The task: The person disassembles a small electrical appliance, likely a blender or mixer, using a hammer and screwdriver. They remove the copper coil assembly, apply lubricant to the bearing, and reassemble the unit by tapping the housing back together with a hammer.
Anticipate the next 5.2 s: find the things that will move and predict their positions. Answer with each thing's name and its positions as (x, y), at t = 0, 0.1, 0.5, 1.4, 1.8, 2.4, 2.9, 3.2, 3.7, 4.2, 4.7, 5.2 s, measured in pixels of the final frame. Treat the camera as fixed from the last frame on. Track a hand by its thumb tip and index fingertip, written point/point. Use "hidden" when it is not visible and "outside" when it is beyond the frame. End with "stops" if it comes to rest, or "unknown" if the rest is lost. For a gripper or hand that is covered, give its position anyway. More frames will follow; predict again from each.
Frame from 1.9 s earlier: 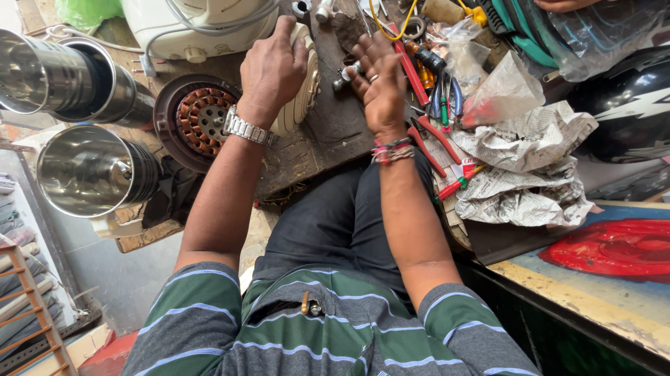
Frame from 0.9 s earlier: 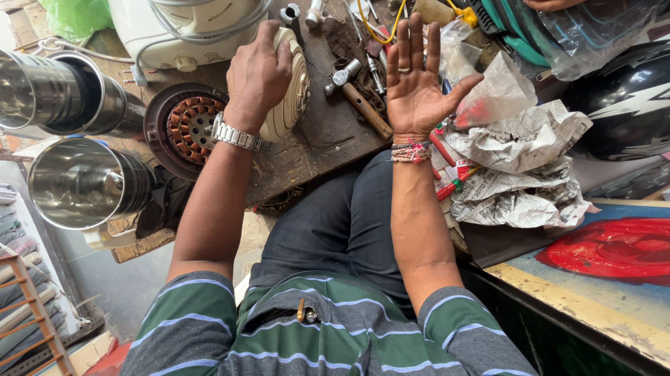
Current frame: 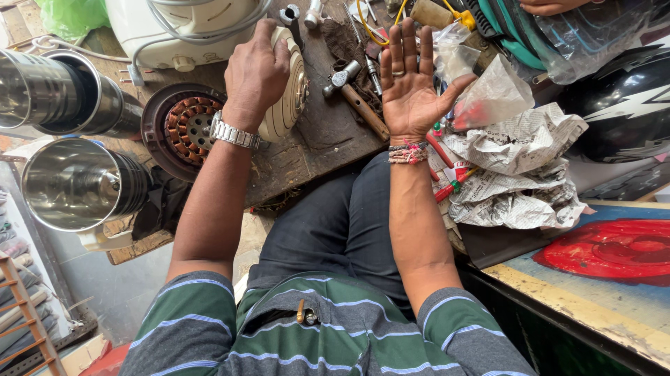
cream round motor housing cover: (286, 87) (285, 87) (284, 85) (278, 86) (277, 85) (277, 85) (278, 87) (283, 88) (281, 93) (276, 86) (274, 80) (282, 83)
small round cream and gold cap: (303, 92) (301, 92) (301, 87) (296, 88) (295, 88) (293, 85) (295, 89) (299, 88) (298, 86) (293, 81) (292, 76) (300, 80)
small green-handled screwdriver: (431, 114) (431, 114) (431, 114) (431, 114) (431, 114) (431, 114) (431, 114) (433, 110) (434, 104) (309, 133) (308, 121) hidden
left hand: (282, 38)/(274, 24) (281, 38)/(274, 24) (278, 38)/(272, 25) (268, 38)/(261, 24) (268, 38)/(261, 23) (268, 36)/(262, 16) (265, 35)/(259, 20) (269, 33)/(261, 21) (267, 35)/(260, 28) (251, 25)/(252, 36) (249, 24)/(251, 35) (253, 22)/(246, 19)
right hand: (477, 77)/(426, 27) (475, 76)/(424, 27) (448, 66)/(397, 34) (303, 96)/(302, 88) (301, 94)/(301, 88) (303, 93)/(301, 84) (378, 86)/(383, 78) (426, 106)/(434, 94) (435, 107)/(439, 92) (301, 124)/(300, 105) (301, 117)/(300, 99) (308, 109)/(305, 97)

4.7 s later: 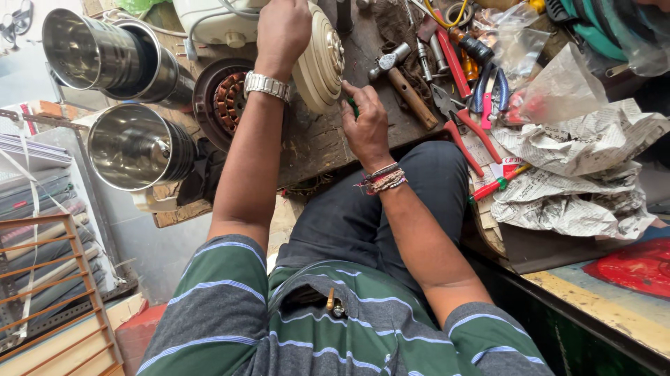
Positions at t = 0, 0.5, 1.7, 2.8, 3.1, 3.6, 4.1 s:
cream round motor housing cover: (319, 61) (327, 64) (335, 79) (331, 68) (334, 66) (332, 67) (327, 67)
left hand: outside/(301, 12) outside (323, 21)/(310, 3) (317, 26)/(302, 3) (322, 33)/(306, 10) (323, 29)/(309, 5) (326, 6)/outside
right hand: (344, 100)/(345, 82) (352, 93)/(350, 80) (351, 99)/(351, 81) (347, 91)/(348, 71) (346, 96)/(352, 77) (348, 90)/(351, 70) (361, 92)/(362, 73)

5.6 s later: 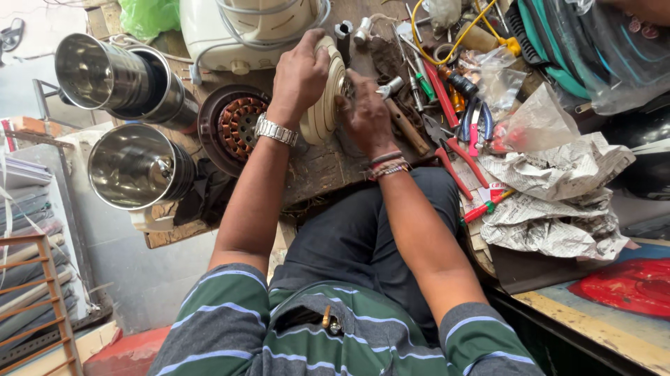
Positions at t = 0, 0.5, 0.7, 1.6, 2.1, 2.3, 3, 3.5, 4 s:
small green-handled screwdriver: (423, 84) (423, 84) (423, 84) (423, 84) (423, 84) (423, 84) (418, 86) (392, 98) (361, 82)
left hand: (321, 45)/(320, 30) (304, 44)/(307, 33) (314, 56)/(312, 42) (315, 43)/(318, 34) (316, 51)/(315, 36) (316, 50)/(314, 36) (331, 48)/(329, 36) stops
right hand: (342, 95)/(352, 70) (335, 81)/(342, 73) (348, 78)/(352, 80) (348, 82)/(352, 79) (347, 75)/(349, 85) (345, 83)/(346, 82) (425, 96)/(428, 81) (391, 95)/(397, 84) (365, 74)/(372, 64)

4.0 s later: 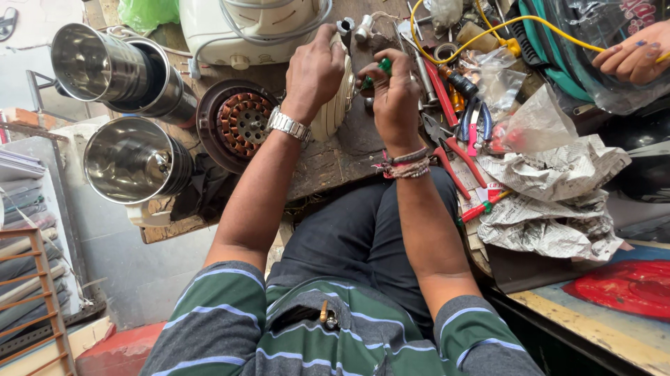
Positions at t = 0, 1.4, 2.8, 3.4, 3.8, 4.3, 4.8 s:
small green-handled screwdriver: (377, 71) (394, 72) (387, 79) (395, 68) (365, 83) (421, 73) (415, 88)
left hand: (336, 41)/(334, 28) (339, 49)/(339, 33) (340, 49)/(340, 34) (344, 56)/(344, 38) (344, 51)/(345, 33) (335, 45)/(334, 28) (336, 42)/(338, 27)
right hand: (376, 64)/(382, 54) (379, 75)/(381, 65) (392, 71)/(394, 65) (393, 62)/(393, 54) (379, 69)/(379, 61) (414, 71)/(425, 56) (342, 100)/(354, 70)

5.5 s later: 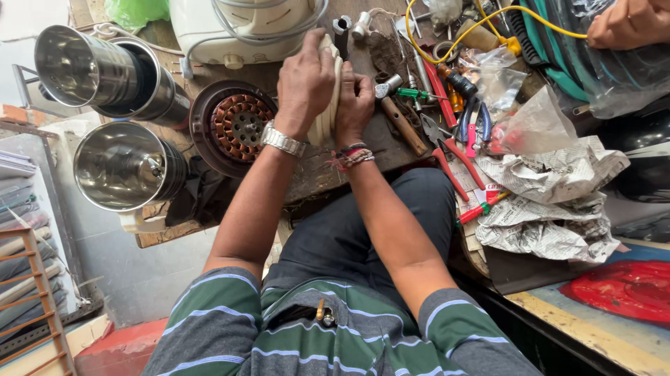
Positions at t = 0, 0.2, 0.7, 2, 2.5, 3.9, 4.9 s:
cream round motor housing cover: (327, 92) (314, 92) (307, 90) (317, 91) (321, 92) (325, 90) (325, 87)
small round cream and gold cap: (336, 88) (334, 87) (328, 85) (337, 93) hidden (448, 80) (419, 76)
left hand: (324, 47)/(320, 30) (305, 45)/(305, 33) (296, 43)/(297, 29) (318, 44)/(320, 30) (320, 42)/(319, 27) (320, 39)/(321, 27) (322, 36)/(323, 25)
right hand: (348, 68)/(343, 82) (334, 70)/(337, 79) (317, 87)/(333, 70) (346, 105)/(344, 85) (375, 101)/(378, 67) (465, 74)/(475, 63) (341, 100)/(335, 94)

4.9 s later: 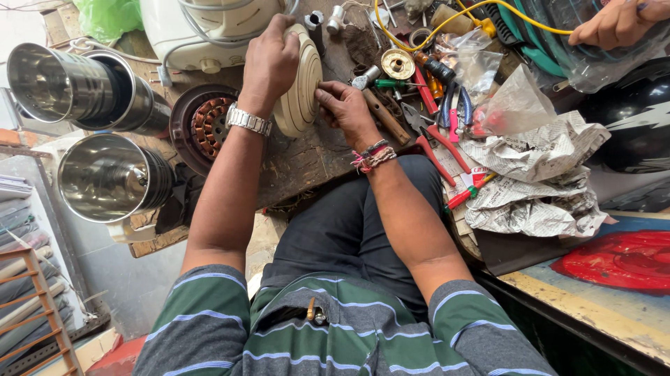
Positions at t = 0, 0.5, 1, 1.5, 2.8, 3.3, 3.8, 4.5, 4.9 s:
cream round motor housing cover: (300, 81) (298, 84) (302, 88) (300, 84) (316, 118) (311, 112) (310, 115) (307, 122) (306, 121)
yellowish plastic oil bottle: (452, 20) (452, 20) (452, 20) (452, 20) hidden hidden hidden (335, 91) (330, 94)
left hand: (290, 30)/(291, 19) (290, 31)/(290, 20) (300, 35)/(300, 24) (293, 31)/(294, 20) (340, 154)/(358, 132) (338, 157)/(352, 135) (333, 157)/(301, 120) (332, 154)/(306, 122) (332, 153)/(307, 121)
right hand: (318, 93)/(313, 88) (319, 94)/(314, 89) (315, 112)/(315, 94) (320, 94)/(322, 82) (404, 54)/(409, 43) unknown

